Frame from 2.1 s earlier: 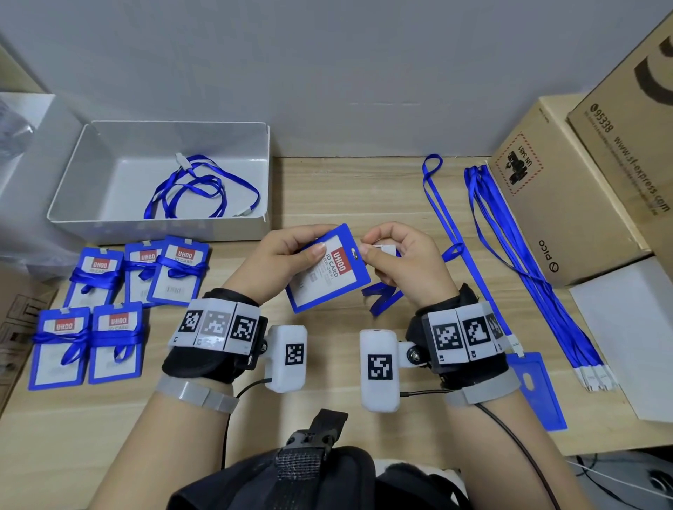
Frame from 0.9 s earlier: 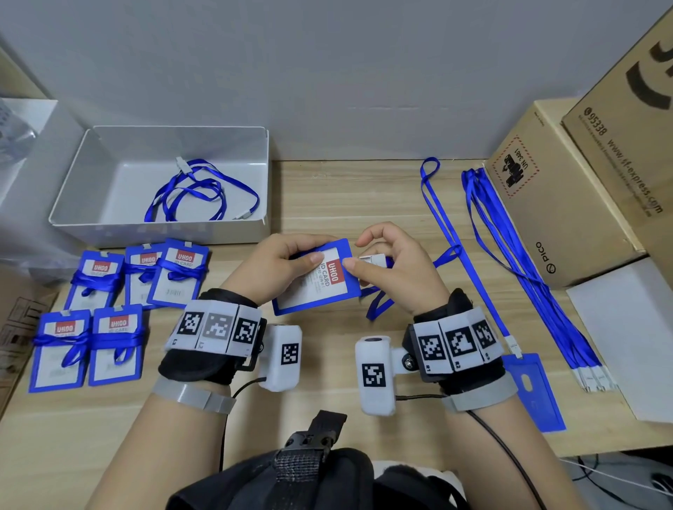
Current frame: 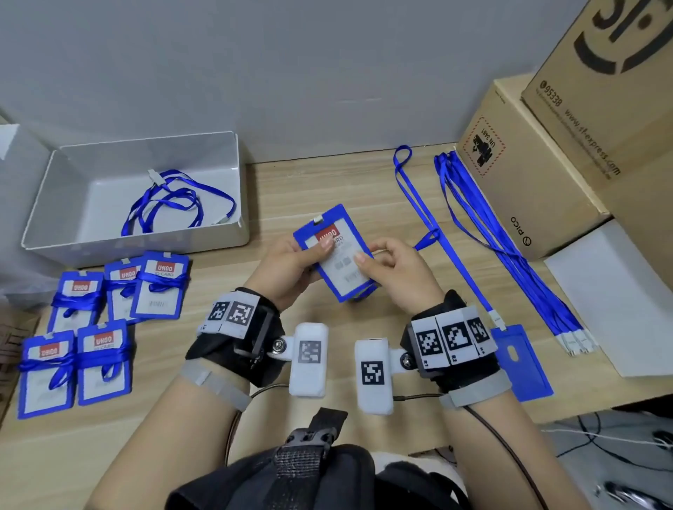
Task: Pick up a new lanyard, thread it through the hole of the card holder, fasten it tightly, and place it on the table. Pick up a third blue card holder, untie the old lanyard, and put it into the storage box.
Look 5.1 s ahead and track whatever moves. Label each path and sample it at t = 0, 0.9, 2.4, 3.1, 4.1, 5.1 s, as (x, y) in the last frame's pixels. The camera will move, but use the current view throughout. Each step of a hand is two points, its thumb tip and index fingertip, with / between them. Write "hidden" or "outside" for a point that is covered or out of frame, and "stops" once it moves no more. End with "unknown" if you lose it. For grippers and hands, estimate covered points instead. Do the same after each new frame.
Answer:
blue card holder: (335, 252) (494, 373) (502, 371) stops
blue lanyard with white clip: (423, 242) (474, 236) (422, 246) stops
blue card holder: (161, 285) (161, 285) (161, 285) (161, 285) (276, 257) (295, 288)
blue lanyard with white clip: (162, 282) (162, 282) (162, 282) (162, 282) (276, 251) (321, 243)
left hand: (330, 241)/(340, 235) (394, 164)/(405, 168) (266, 257)/(271, 244) (139, 304)/(132, 286) (271, 263)/(274, 250) (286, 277)/(295, 266)
right hand: (352, 254)/(360, 249) (489, 383)/(505, 387) (340, 284)/(341, 280) (170, 315)/(174, 289) (287, 268)/(285, 244) (380, 204)/(372, 215)

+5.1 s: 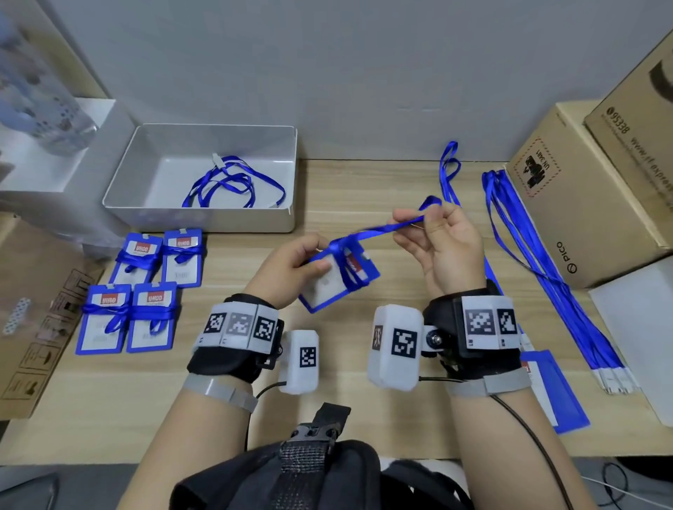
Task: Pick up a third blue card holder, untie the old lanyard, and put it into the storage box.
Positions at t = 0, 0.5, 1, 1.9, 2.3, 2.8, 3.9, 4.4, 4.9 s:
blue card holder: (336, 273) (320, 257) (340, 269) (333, 285) (343, 287) (346, 288) (336, 274) (317, 296) (248, 135)
blue lanyard with white clip: (368, 234) (359, 274) (367, 296) (353, 311) (350, 222) (351, 231) (343, 256) (324, 220) (251, 82)
left hand: (331, 262)/(341, 252) (308, 258)/(327, 214) (328, 265)/(348, 227) (334, 260)/(345, 223) (338, 264)/(358, 222) (339, 267)/(355, 218) (323, 272)/(323, 261) (321, 276)/(339, 238) (237, 111)/(220, 44)
right hand: (432, 202)/(424, 212) (401, 247)/(411, 226) (355, 233)/(354, 231) (348, 245)/(354, 221) (346, 244)/(353, 235) (346, 245)/(352, 238) (363, 234)/(376, 217) (337, 210)/(331, 187) (312, 137)/(298, 114)

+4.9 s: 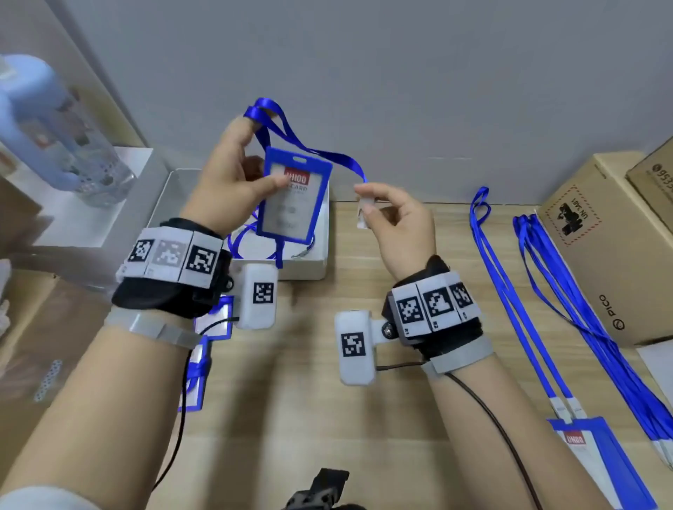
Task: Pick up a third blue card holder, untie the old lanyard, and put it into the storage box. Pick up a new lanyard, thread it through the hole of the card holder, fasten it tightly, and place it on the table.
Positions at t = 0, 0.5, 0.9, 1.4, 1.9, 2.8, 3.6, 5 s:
blue card holder: (293, 196) (260, 243) (354, 275) (489, 330) (524, 336) (446, 318) (345, 317) (396, 310)
blue lanyard with white clip: (289, 135) (284, 218) (255, 224) stops
blue lanyard with white clip: hidden hidden hidden hidden (601, 331) (538, 288) (344, 273) (397, 263)
left hand: (290, 179)/(276, 115) (255, 227)/(249, 208) (354, 266)/(362, 260) (493, 319)/(498, 319) (528, 324)/(532, 325) (448, 289)/(467, 300) (363, 295)/(359, 309) (404, 279)/(417, 287)
right hand: (363, 203)/(354, 185) (292, 238)/(301, 221) (367, 270)/(370, 265) (626, 395)/(624, 379) (657, 441)/(655, 423) (452, 310)/(457, 278) (347, 322)/(360, 304) (402, 310)/(417, 300)

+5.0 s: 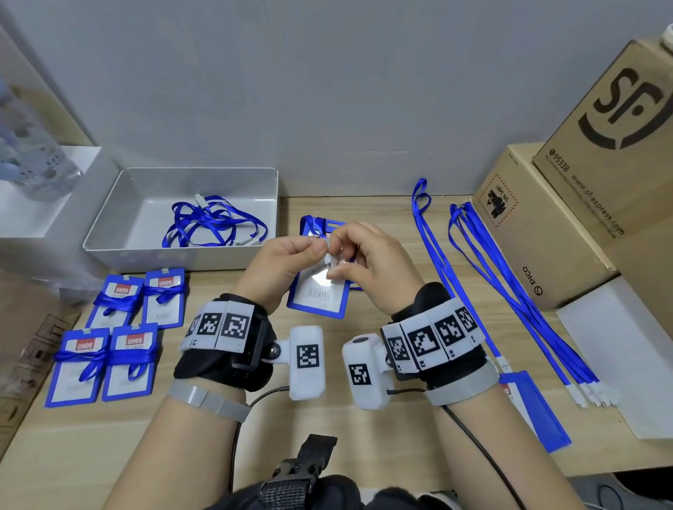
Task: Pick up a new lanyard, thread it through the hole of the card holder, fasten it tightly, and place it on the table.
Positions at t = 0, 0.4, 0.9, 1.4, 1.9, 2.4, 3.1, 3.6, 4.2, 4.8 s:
blue card holder: (321, 271) (314, 273) (313, 301) (299, 297) (314, 281) (309, 282) (311, 285) (313, 283) (308, 288) (303, 289)
blue lanyard with white clip: (318, 228) (314, 236) (319, 258) (366, 291) (365, 314) (363, 320) (360, 319) (360, 319) (359, 325) (358, 327)
left hand: (325, 242)/(340, 251) (327, 249)/(333, 259) (340, 275)/(340, 292) (314, 279)/(320, 249) (319, 259)/(331, 228) (321, 255)/(338, 235) (322, 260)/(343, 235) (325, 260)/(347, 238) (324, 266)/(345, 251) (327, 267)/(347, 253)
right hand: (326, 271)/(334, 256) (329, 253)/(334, 259) (324, 286)/(316, 267) (386, 224)/(395, 232) (361, 242)/(356, 238) (344, 267)/(335, 261) (345, 270)/(340, 270) (345, 271)/(340, 270) (330, 271)/(335, 285) (328, 282)/(330, 290)

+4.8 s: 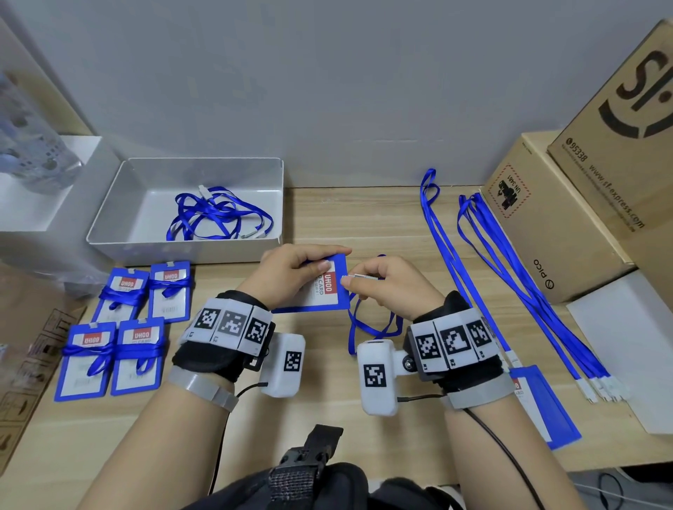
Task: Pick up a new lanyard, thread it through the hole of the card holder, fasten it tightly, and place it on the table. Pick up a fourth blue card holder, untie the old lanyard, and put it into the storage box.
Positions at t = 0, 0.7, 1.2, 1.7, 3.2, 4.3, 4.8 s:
blue card holder: (313, 285) (314, 283) (316, 279) (342, 306) (481, 418) (491, 415) (491, 415)
blue lanyard with white clip: (370, 324) (371, 325) (371, 324) (387, 280) (423, 268) (421, 273) (421, 273)
left hand: (338, 262)/(358, 248) (333, 261)/(355, 251) (335, 255)/(358, 245) (355, 283)/(351, 277) (404, 208)/(395, 207) (293, 270)/(298, 259) (152, 344)/(128, 319)
right hand: (339, 277)/(341, 285) (353, 283)/(345, 280) (354, 278)/(347, 272) (362, 259)/(366, 228) (488, 412)/(501, 416) (350, 287)/(347, 281) (182, 341)/(182, 336)

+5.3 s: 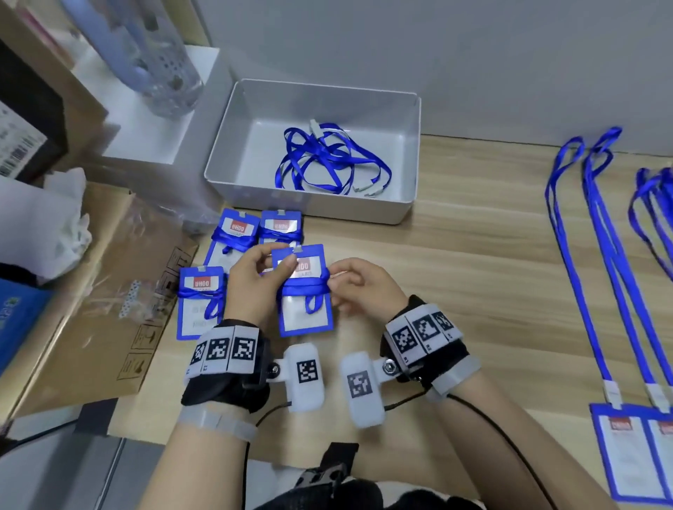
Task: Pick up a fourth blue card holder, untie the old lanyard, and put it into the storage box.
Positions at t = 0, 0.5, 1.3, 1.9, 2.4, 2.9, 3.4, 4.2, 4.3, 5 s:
blue card holder: (304, 290) (491, 277) (489, 321) (485, 322) (502, 339) (497, 339) (510, 340) (522, 331) (522, 329) (520, 321)
blue lanyard with white clip: (306, 287) (495, 273) (552, 296) (549, 310) (530, 283) (549, 263) (539, 268) (558, 248) (558, 249) (552, 313)
left hand: (294, 255)/(289, 245) (485, 296)/(472, 240) (468, 305)/(451, 310) (467, 305)/(498, 246) (478, 333)/(528, 252) (482, 327)/(523, 237) (494, 328)/(529, 235) (504, 320)/(530, 214) (500, 316)/(529, 211) (498, 316)/(537, 229)
right hand: (328, 281)/(327, 273) (504, 273)/(518, 255) (622, 258)/(622, 267) (540, 274)/(552, 281) (500, 274)/(506, 281) (505, 273)/(517, 270) (509, 272)/(521, 271) (509, 276)/(540, 280) (512, 273)/(537, 280) (545, 260)/(561, 255)

